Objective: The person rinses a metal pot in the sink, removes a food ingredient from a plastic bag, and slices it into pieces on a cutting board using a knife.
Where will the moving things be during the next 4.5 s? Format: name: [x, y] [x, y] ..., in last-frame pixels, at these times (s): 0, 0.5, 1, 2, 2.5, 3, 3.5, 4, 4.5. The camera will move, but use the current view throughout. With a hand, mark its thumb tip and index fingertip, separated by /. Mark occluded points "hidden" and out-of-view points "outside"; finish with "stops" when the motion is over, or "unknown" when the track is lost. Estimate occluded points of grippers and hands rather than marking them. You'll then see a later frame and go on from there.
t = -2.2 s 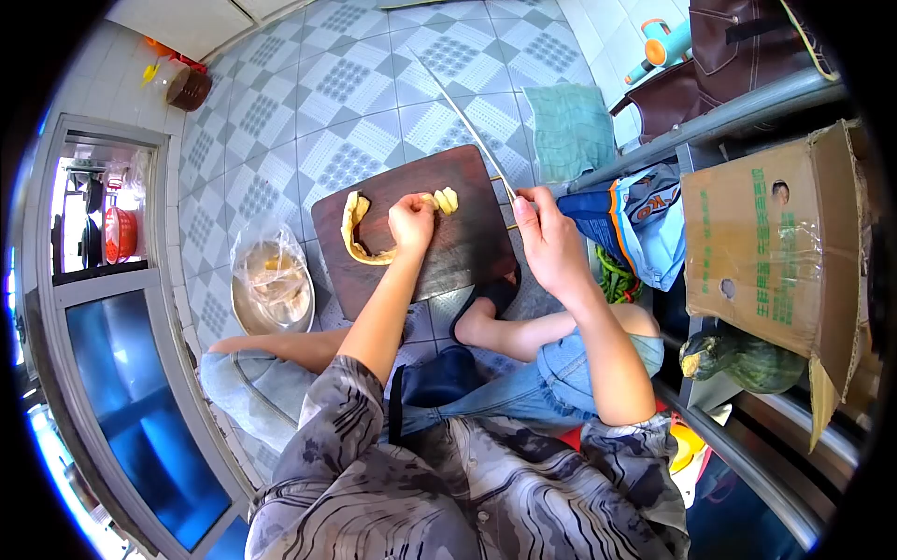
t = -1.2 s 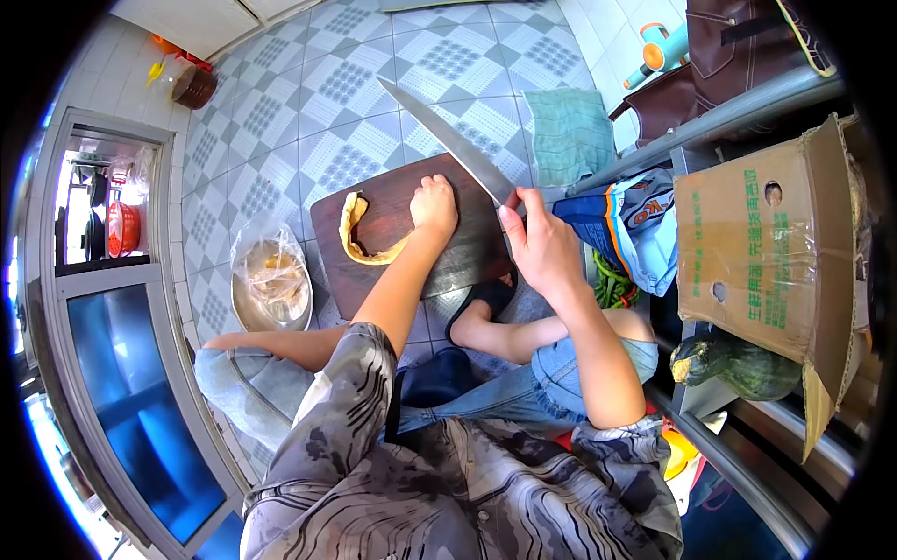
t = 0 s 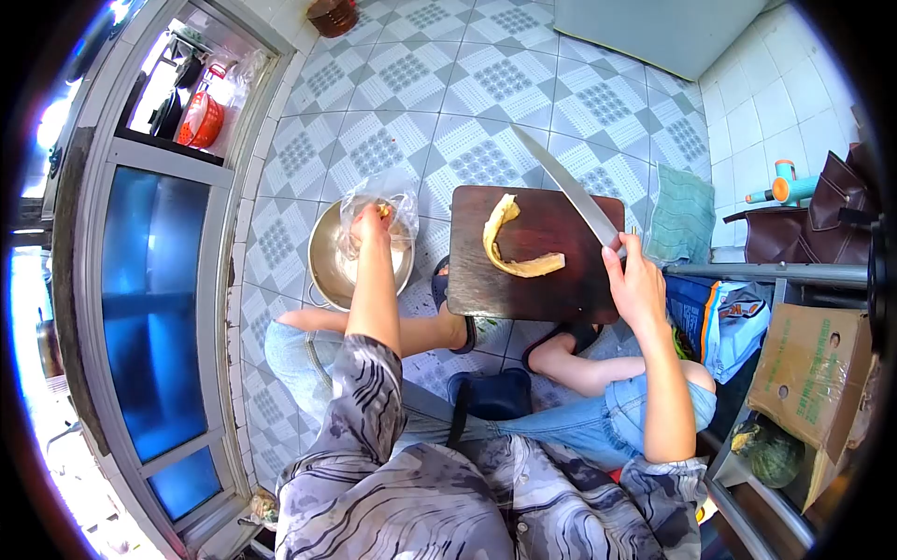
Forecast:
long kitchen knife: [577, 196] [575, 201] [582, 214] [548, 258] [545, 259] [548, 258] [549, 246] [548, 237] [543, 225]
long yellowish strip of meat: [498, 260] [498, 260] [498, 260] [497, 283] [488, 281] [493, 285] [502, 268] stops
left hand: [376, 202]/[371, 205] [373, 215]/[363, 212] [394, 209]/[395, 211] [536, 290]/[544, 273] [519, 283]/[515, 265] [538, 282]/[537, 267] [541, 262]/[546, 246] stops
right hand: [609, 250]/[622, 240] [607, 252]/[623, 240] [611, 262]/[626, 258] [556, 309]/[566, 308] [551, 310]/[569, 306] [551, 310]/[569, 304] [557, 290]/[569, 291] [552, 286]/[569, 280] [552, 278]/[566, 273]

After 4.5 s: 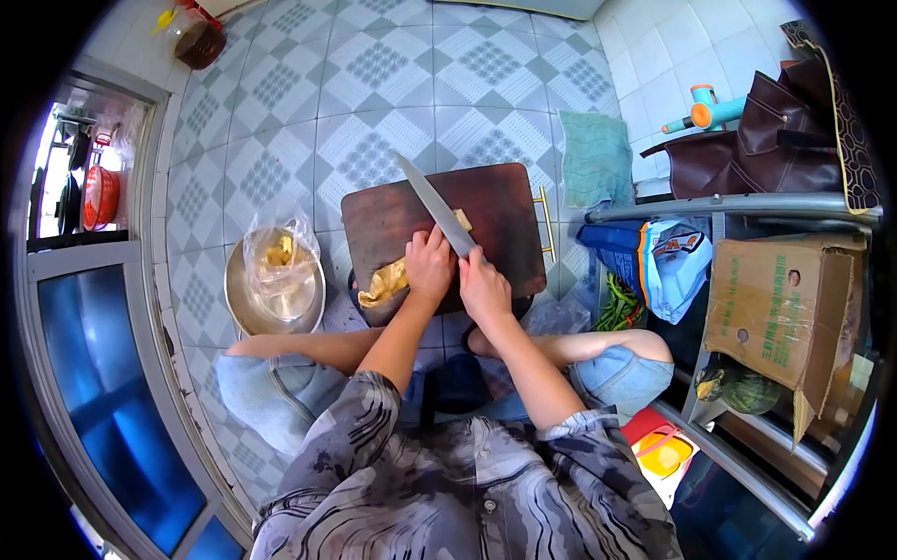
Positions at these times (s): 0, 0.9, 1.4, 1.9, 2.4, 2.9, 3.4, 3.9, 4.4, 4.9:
long kitchen knife: [442, 213] [448, 212] [461, 231] [467, 240] [463, 232] [452, 214] [447, 204] [445, 210] [456, 221] [467, 238]
right hand: [464, 266]/[478, 255] [464, 262]/[479, 251] [474, 278]/[492, 267] [481, 288]/[499, 276] [475, 280]/[493, 269] [468, 263]/[485, 252] [466, 251]/[482, 242] [466, 256]/[482, 246] [472, 268]/[488, 260] [480, 284]/[498, 273]

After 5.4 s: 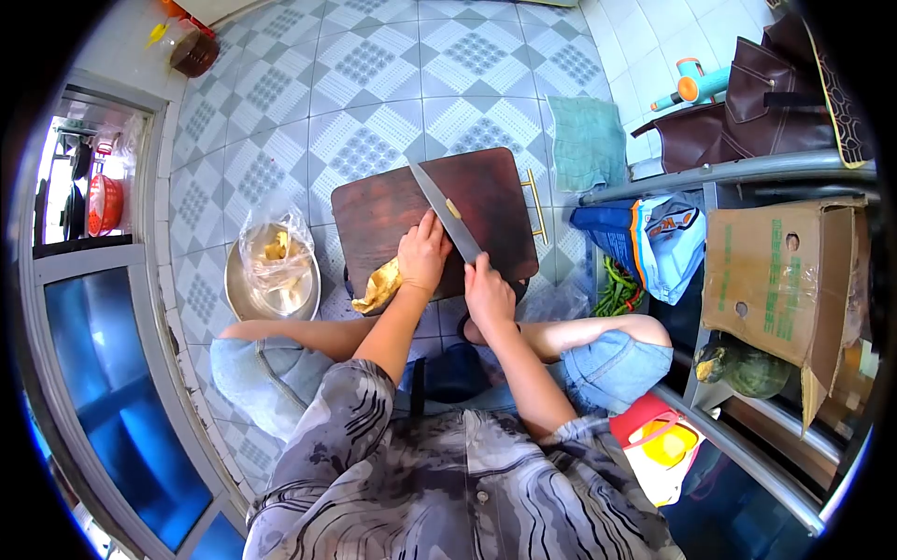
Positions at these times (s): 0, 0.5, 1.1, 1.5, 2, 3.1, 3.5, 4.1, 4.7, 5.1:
long kitchen knife: [451, 220] [435, 202] [437, 207] [428, 196] [433, 203] [453, 210] [430, 224] [427, 216] [429, 214] [409, 193]
left hand: [445, 238]/[441, 215] [441, 237]/[440, 216] [442, 244]/[441, 223] [440, 241]/[439, 220] [440, 239]/[436, 217] [436, 247]/[435, 223] [438, 251]/[435, 235] stops
right hand: [464, 265]/[482, 255] [456, 249]/[474, 239] [456, 255]/[475, 245] [451, 241]/[467, 231] [455, 247]/[471, 237] [467, 246]/[477, 247] [453, 267]/[468, 264] [450, 258]/[463, 252] [446, 257]/[462, 249] [431, 233]/[448, 225]

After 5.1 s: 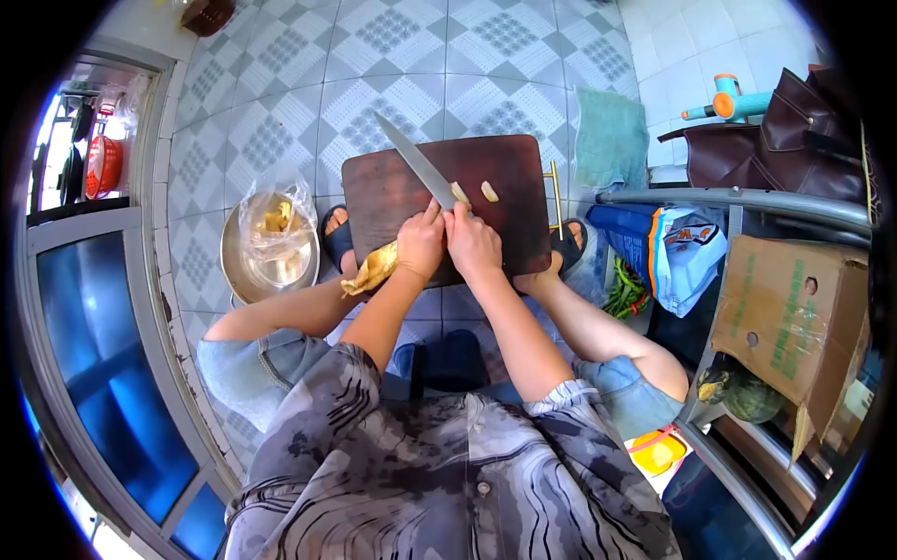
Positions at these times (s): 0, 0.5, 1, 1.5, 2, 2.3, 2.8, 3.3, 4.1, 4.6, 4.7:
long kitchen knife: [426, 172] [430, 175] [445, 190] [462, 212] [467, 218] [442, 180] [459, 204] [457, 193] [449, 214] [450, 211] [457, 217]
right hand: [446, 217]/[464, 210] [452, 221]/[470, 215] [464, 239]/[482, 234] [475, 258]/[494, 253] [480, 268]/[501, 260] [457, 226]/[478, 220] [472, 250]/[492, 245] [478, 239]/[492, 241] [469, 264]/[485, 257] [468, 260]/[486, 252] [473, 267]/[490, 259]

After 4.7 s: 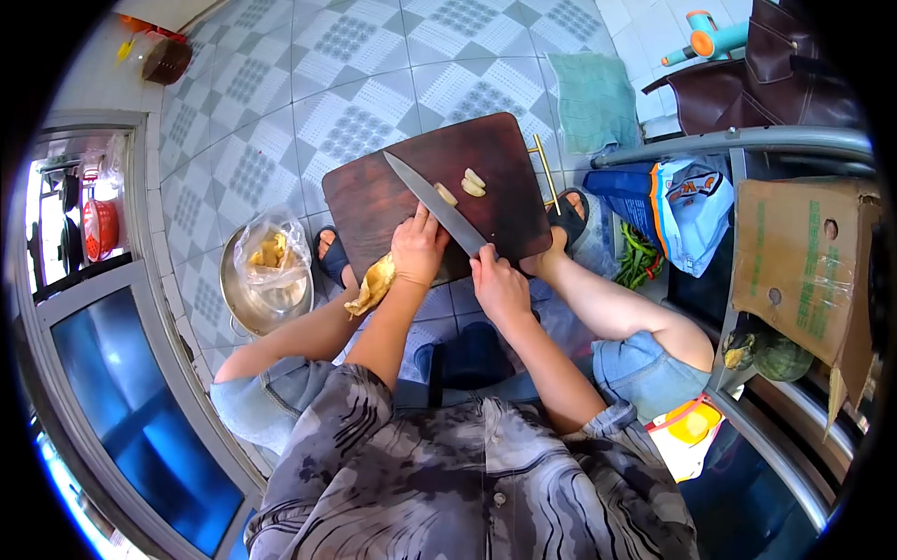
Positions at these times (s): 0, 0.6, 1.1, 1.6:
long kitchen knife: [444, 211] [445, 212] [448, 213] [426, 192]
right hand: [470, 260]/[487, 248] [466, 255]/[486, 243] [468, 257]/[488, 246] [456, 240]/[475, 226]

